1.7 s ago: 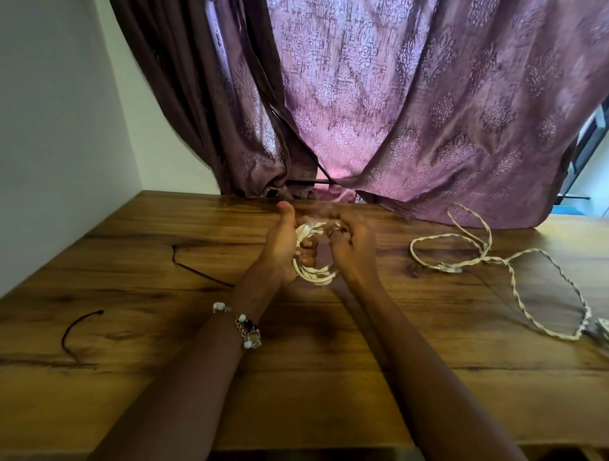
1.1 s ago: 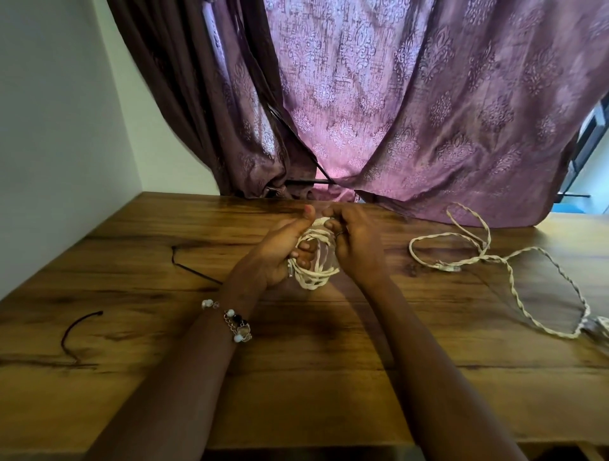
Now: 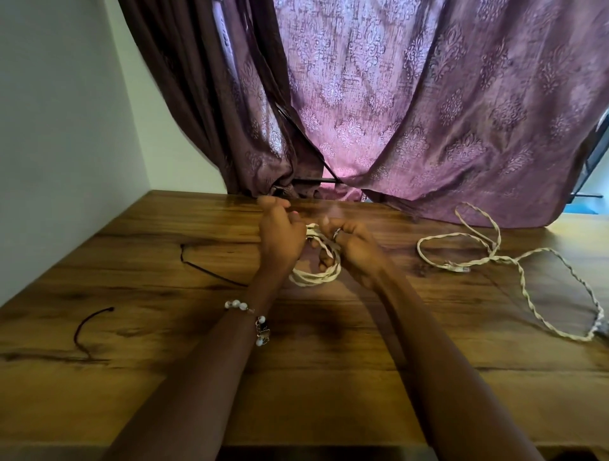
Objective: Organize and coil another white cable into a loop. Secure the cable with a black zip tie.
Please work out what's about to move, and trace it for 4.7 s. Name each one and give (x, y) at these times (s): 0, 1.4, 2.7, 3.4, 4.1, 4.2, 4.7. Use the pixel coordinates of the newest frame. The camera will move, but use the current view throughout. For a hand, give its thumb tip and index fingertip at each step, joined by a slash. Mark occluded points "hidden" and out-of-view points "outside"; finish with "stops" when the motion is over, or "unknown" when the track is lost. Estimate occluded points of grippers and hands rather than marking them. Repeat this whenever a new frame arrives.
coiled white cable: (315, 257) (320, 256) (326, 244) (323, 242) (334, 245) stops
black zip tie: (207, 272) (238, 285) (316, 312) (329, 286) (337, 263) (333, 237) (322, 226)
left hand: (291, 210)/(287, 205) (202, 253)/(191, 254) (330, 239)/(301, 228) (326, 235)/(303, 231) (334, 239)/(330, 227) (328, 238)/(334, 226) (293, 196)/(301, 198)
right hand: (317, 221)/(309, 239) (332, 213)/(336, 244) (348, 211)/(334, 226) (339, 208)/(332, 233) (343, 212)/(332, 219) (348, 215)/(341, 207) (342, 216)/(344, 213)

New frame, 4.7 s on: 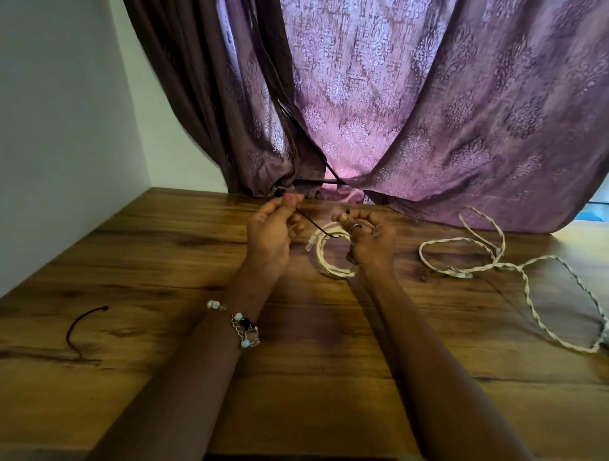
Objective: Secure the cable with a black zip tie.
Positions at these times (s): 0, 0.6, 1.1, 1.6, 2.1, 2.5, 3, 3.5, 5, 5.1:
coiled white cable: (337, 250) (336, 252) (335, 251) (335, 252) (336, 253) (332, 254) (333, 257) (342, 267) (326, 274) (323, 274)
black zip tie: (322, 229) (318, 259) (316, 260) (315, 251) (326, 257) (323, 255) (323, 256) (337, 251) (306, 229) (304, 230)
left hand: (293, 197)/(302, 199) (314, 220)/(315, 232) (301, 193)/(314, 204) (274, 195)/(300, 193) (315, 214)/(321, 225) (318, 216)/(322, 233) (321, 215)/(324, 229) (336, 218)/(327, 205) (301, 214)/(311, 222) (298, 214)/(309, 220)
right hand: (343, 218)/(345, 215) (340, 220)/(337, 208) (342, 220)/(338, 212) (343, 219)/(338, 216) (341, 225)/(334, 215) (340, 222)/(334, 214) (335, 226)/(332, 220) (337, 228)/(332, 230) (321, 241)/(316, 249) (318, 241)/(311, 246)

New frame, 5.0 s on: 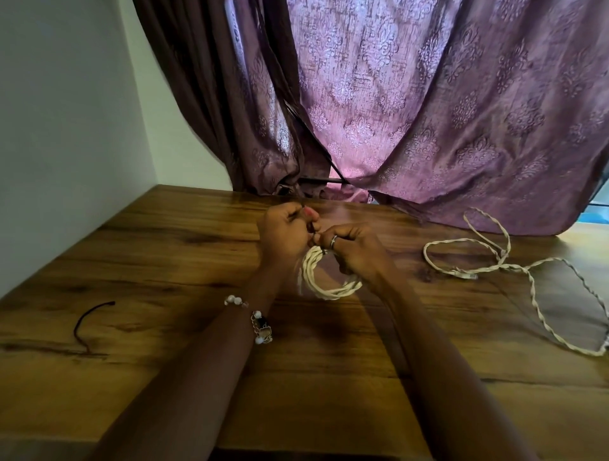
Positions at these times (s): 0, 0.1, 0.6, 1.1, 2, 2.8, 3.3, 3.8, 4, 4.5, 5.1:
coiled white cable: (331, 273) (328, 272) (346, 261) (343, 262) (334, 261) (323, 252) (336, 256) (342, 260) (333, 263) (321, 246) (326, 248)
black zip tie: (312, 228) (309, 229) (346, 198) (365, 202) (359, 181) (311, 281) (326, 259) (360, 218) (356, 218) (341, 236) (315, 257)
left hand: (307, 213)/(317, 220) (304, 213)/(315, 219) (347, 232)/(349, 223) (353, 234)/(352, 230) (333, 227)/(336, 228) (328, 239)/(330, 225) (344, 236)/(339, 218) (347, 240)/(348, 228) (339, 242)/(333, 236) (314, 227)/(318, 219) (327, 229)/(329, 221)
right hand: (326, 239)/(322, 247) (324, 240)/(317, 245) (347, 224)/(344, 233) (362, 226)/(357, 217) (350, 207)/(345, 204) (354, 223)/(339, 237) (347, 242)/(336, 238) (350, 232)/(354, 224) (349, 227)/(352, 222) (318, 237)/(321, 223) (361, 226)/(351, 228)

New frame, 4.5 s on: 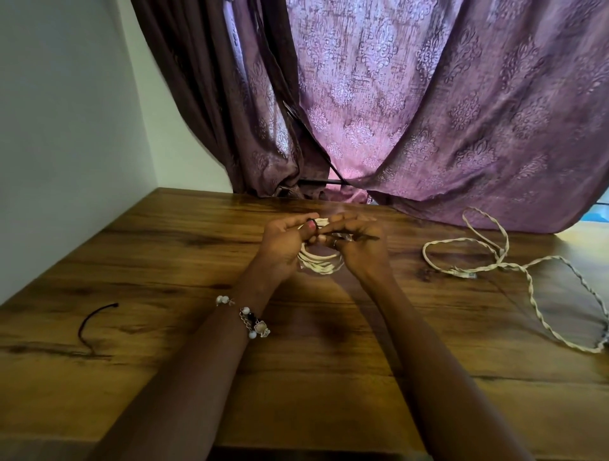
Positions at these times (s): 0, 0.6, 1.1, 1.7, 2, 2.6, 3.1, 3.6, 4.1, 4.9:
coiled white cable: (321, 247) (325, 249) (334, 257) (344, 265) (337, 261) (331, 266) (328, 257) (329, 258) (322, 249) (341, 258)
black zip tie: (341, 237) (315, 258) (319, 254) (351, 238) (347, 236) (340, 236) (330, 229) (324, 228) (322, 233) (348, 233)
left hand: (314, 228)/(318, 220) (326, 230)/(328, 222) (338, 235)/(342, 225) (352, 245)/(353, 242) (344, 240)/(350, 237) (334, 243)/(337, 243) (329, 236)/(330, 223) (324, 238)/(328, 223) (328, 232)/(327, 224) (351, 236)/(348, 223)
right hand: (318, 238)/(321, 224) (360, 227)/(350, 228) (347, 241)/(336, 239) (351, 225)/(352, 219) (352, 226)/(345, 213) (350, 234)/(343, 222) (338, 229)/(332, 221) (327, 237)/(323, 226) (332, 259)/(322, 242) (352, 243)/(344, 246)

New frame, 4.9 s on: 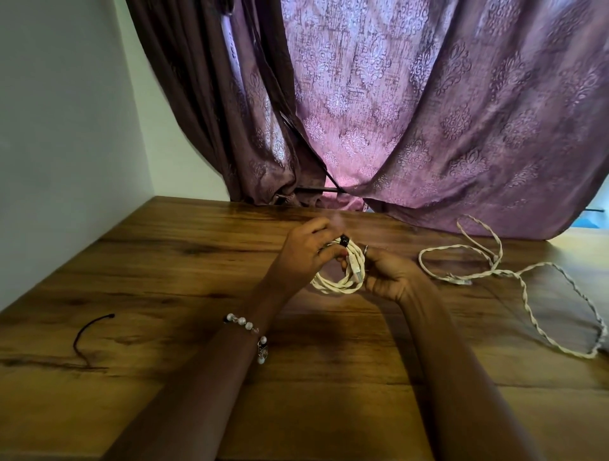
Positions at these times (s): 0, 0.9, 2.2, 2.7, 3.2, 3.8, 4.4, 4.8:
coiled white cable: (338, 266) (344, 267) (336, 269) (334, 269) (332, 267) (328, 268) (326, 273) (323, 275)
black zip tie: (344, 241) (349, 231) (339, 241) (336, 239) (335, 238) (331, 240) (332, 248) (333, 251)
left hand: (347, 244)/(344, 231) (348, 247)/(340, 232) (340, 249)/(337, 238) (338, 249)/(333, 238) (337, 248)/(333, 235) (333, 251)/(327, 238) (333, 259)/(329, 244) (334, 260)/(331, 244)
right hand: (348, 251)/(340, 254) (349, 235)/(346, 226) (360, 244)/(350, 236) (356, 243)/(347, 236) (353, 242)/(349, 239) (349, 249)/(339, 238) (344, 252)/(338, 246) (348, 256)/(347, 233)

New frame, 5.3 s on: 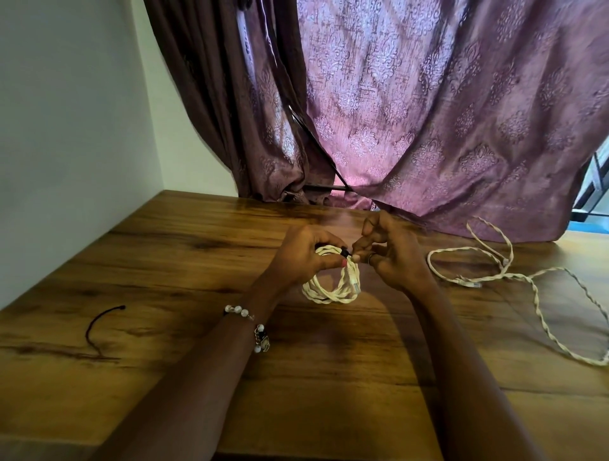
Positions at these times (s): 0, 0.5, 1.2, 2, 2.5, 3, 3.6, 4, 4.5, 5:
coiled white cable: (331, 275) (336, 272) (334, 269) (336, 268) (337, 268) (337, 269) (339, 269) stops
black zip tie: (344, 252) (345, 248) (343, 246) (345, 244) (344, 243) (345, 243) (347, 243) (349, 240) (348, 245) (348, 239)
left hand: (344, 261)/(345, 245) (344, 259)/(342, 242) (345, 255)/(341, 240) (346, 252)/(342, 238) (347, 254)/(344, 239) (345, 254)/(344, 236) (350, 253)/(346, 236) (351, 250)/(347, 235) (351, 255)/(351, 239) (351, 249)/(347, 233)
right hand: (360, 254)/(365, 234) (359, 252)/(353, 245) (356, 249)/(350, 245) (357, 244)/(352, 244) (353, 245)/(349, 244) (358, 245)/(354, 247) (358, 239)/(350, 240) (363, 240)/(357, 240) (358, 240)/(353, 242) (365, 239)/(358, 240)

